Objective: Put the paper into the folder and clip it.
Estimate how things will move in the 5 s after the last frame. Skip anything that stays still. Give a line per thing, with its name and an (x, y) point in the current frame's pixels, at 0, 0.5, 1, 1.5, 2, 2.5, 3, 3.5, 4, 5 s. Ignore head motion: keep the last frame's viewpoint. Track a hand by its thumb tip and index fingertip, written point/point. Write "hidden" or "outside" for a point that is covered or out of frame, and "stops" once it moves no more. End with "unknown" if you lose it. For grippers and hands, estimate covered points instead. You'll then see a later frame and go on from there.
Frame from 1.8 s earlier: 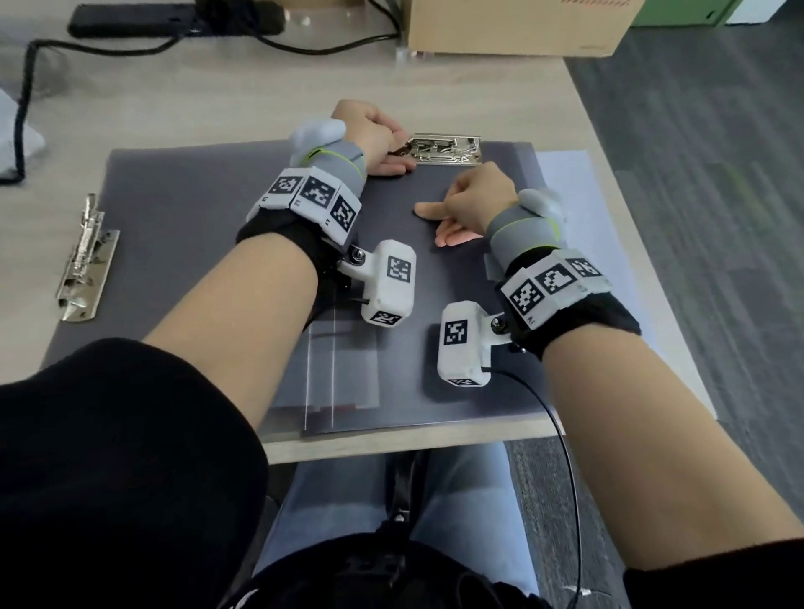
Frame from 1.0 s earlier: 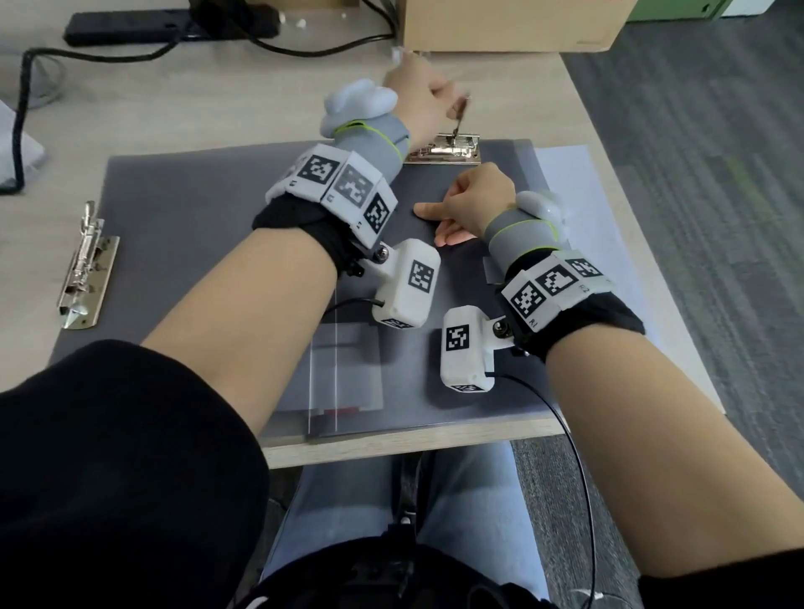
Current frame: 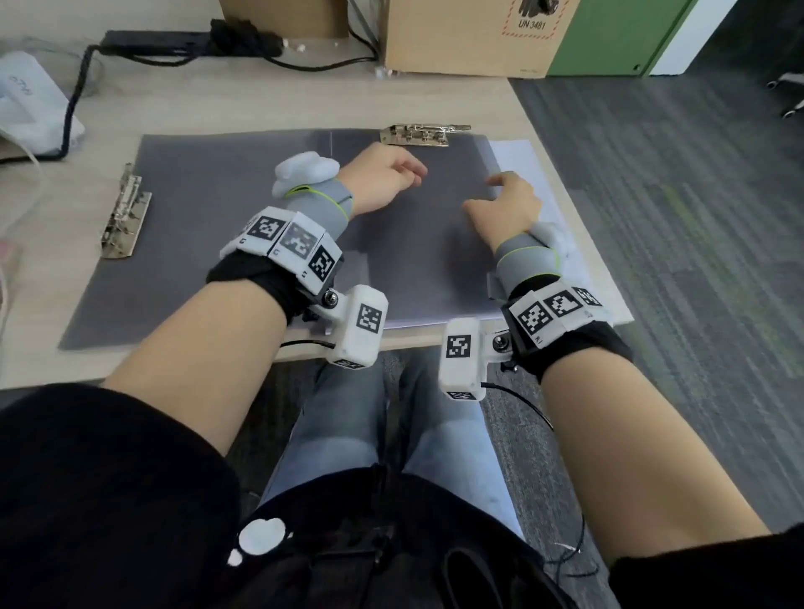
white sheet of paper: (546, 213) (546, 213) (525, 212) (524, 204) (523, 194) (548, 181) (567, 89) (508, 20) (427, 34) (402, 221)
left hand: (408, 176)/(424, 174) (421, 211)/(438, 201) (449, 226)/(457, 215) (445, 232)/(457, 218) (439, 230)/(454, 219) (441, 228)/(452, 217) (482, 162)/(481, 173) (351, 115)/(341, 86) (297, 61)/(317, 60) (323, 198)/(333, 199)
right hand: (471, 201)/(486, 181) (468, 240)/(501, 204) (541, 257)/(568, 217) (545, 254)/(567, 215) (564, 229)/(563, 215) (655, 186)/(644, 160) (743, 129)/(742, 115) (540, 153)/(559, 114) (515, 91)/(513, 77) (484, 206)/(486, 193)

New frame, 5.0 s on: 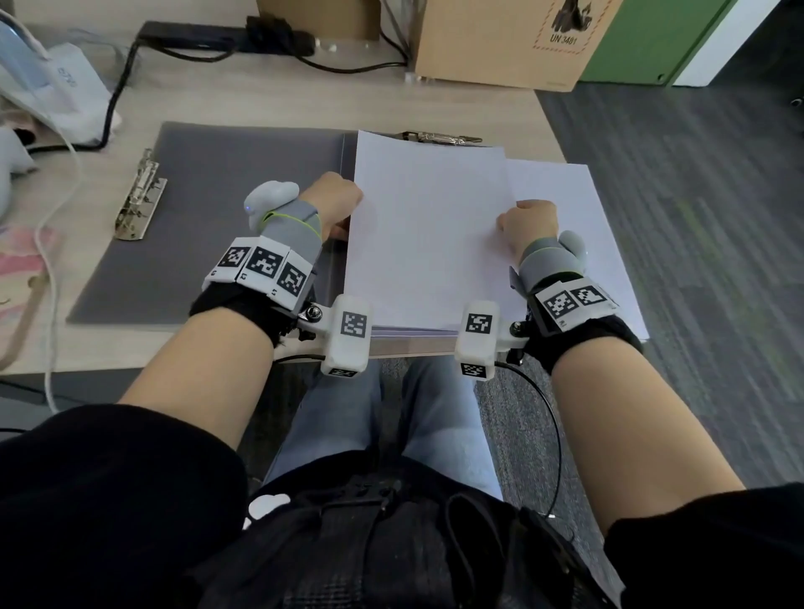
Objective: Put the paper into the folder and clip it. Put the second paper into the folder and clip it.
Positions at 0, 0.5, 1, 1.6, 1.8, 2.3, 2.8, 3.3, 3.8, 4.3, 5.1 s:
white sheet of paper: (572, 232) (572, 232) (572, 232) (572, 232) (572, 232) (572, 232) (572, 232) (572, 232) (572, 232) (553, 250) (553, 109)
left hand: (352, 204)/(363, 206) (346, 197)/(346, 196) (351, 178)/(353, 172) (392, 171)/(395, 159) (385, 161)/(391, 161) (394, 159)/(396, 162) (396, 155)/(396, 160) (412, 170)/(403, 157) (510, 263)/(504, 241) (496, 273)/(508, 250) (509, 228)/(506, 193)
right hand: (507, 221)/(509, 207) (508, 216)/(508, 204) (507, 203)/(512, 191) (464, 147)/(472, 151) (463, 108)/(455, 121) (405, 112)/(420, 104) (400, 128)/(419, 106) (443, 144)/(437, 137) (583, 271)/(620, 260) (593, 287)/(598, 286) (690, 158)/(694, 177)

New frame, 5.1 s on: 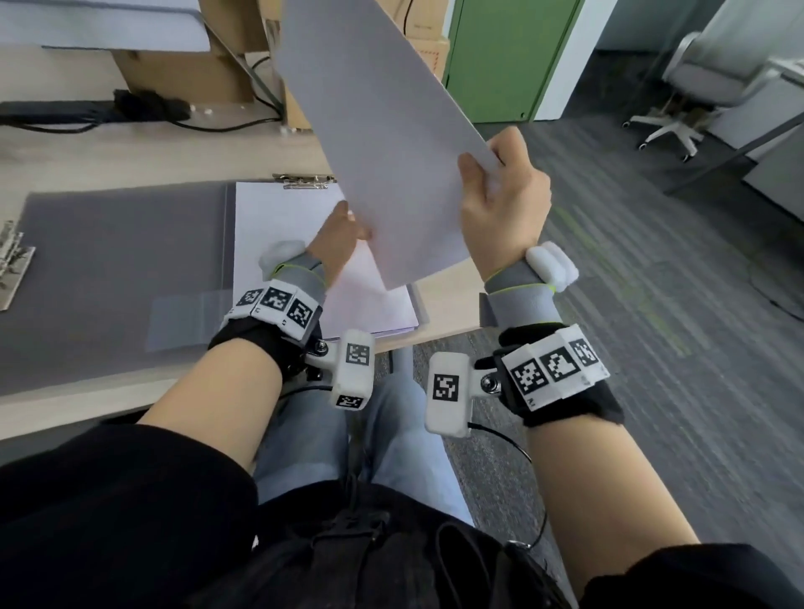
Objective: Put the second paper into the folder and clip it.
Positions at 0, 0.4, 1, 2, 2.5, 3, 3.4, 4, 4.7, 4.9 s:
white sheet of paper: (383, 138) (348, 134) (260, 179) (153, 276) (144, 280) (151, 284) stops
left hand: (376, 239)/(373, 212) (251, 199)/(238, 193) (155, 220)/(153, 201) outside/(8, 302) outside/(8, 280) (12, 265)/(36, 265) outside outside (7, 308)/(4, 315) (18, 320)/(16, 321)
right hand: (471, 159)/(476, 172) (385, 223)/(383, 208) (293, 218)/(294, 209) (208, 258)/(213, 257) (199, 265)/(184, 256) (196, 271)/(196, 263) (194, 271)/(192, 257) (198, 272)/(191, 255) (198, 275)/(190, 261) (196, 272)/(197, 257)

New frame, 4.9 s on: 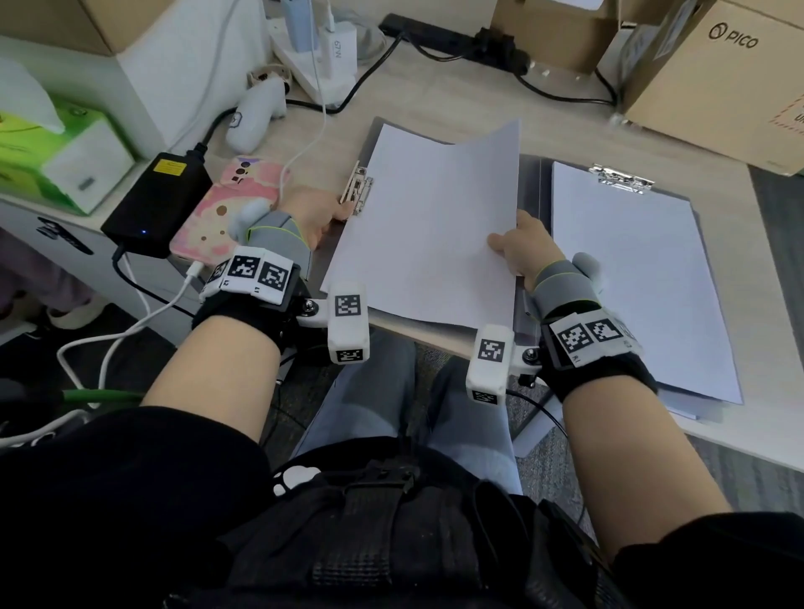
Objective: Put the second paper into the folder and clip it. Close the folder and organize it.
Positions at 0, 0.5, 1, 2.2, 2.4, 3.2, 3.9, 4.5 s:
gray plastic folder with metal clips: (529, 251) (529, 251) (529, 251) (580, 260) (668, 255) (633, 273) (576, 254) (543, 242)
white sheet of paper: (431, 226) (432, 225) (433, 224) (602, 301) (649, 322) hidden hidden hidden
left hand: (351, 213)/(353, 215) (360, 163)/(359, 204) (353, 213)/(361, 213) (615, 141)/(619, 74) (676, 221)/(682, 149) (588, 288)/(552, 246) (500, 278)/(486, 262) (455, 261)/(450, 254)
right hand: (496, 240)/(495, 223) (479, 250)/(507, 234) (470, 253)/(500, 230) (633, 193)/(623, 130) (773, 240)/outside (731, 370)/(737, 360) (619, 311)/(648, 319) (591, 298)/(620, 296)

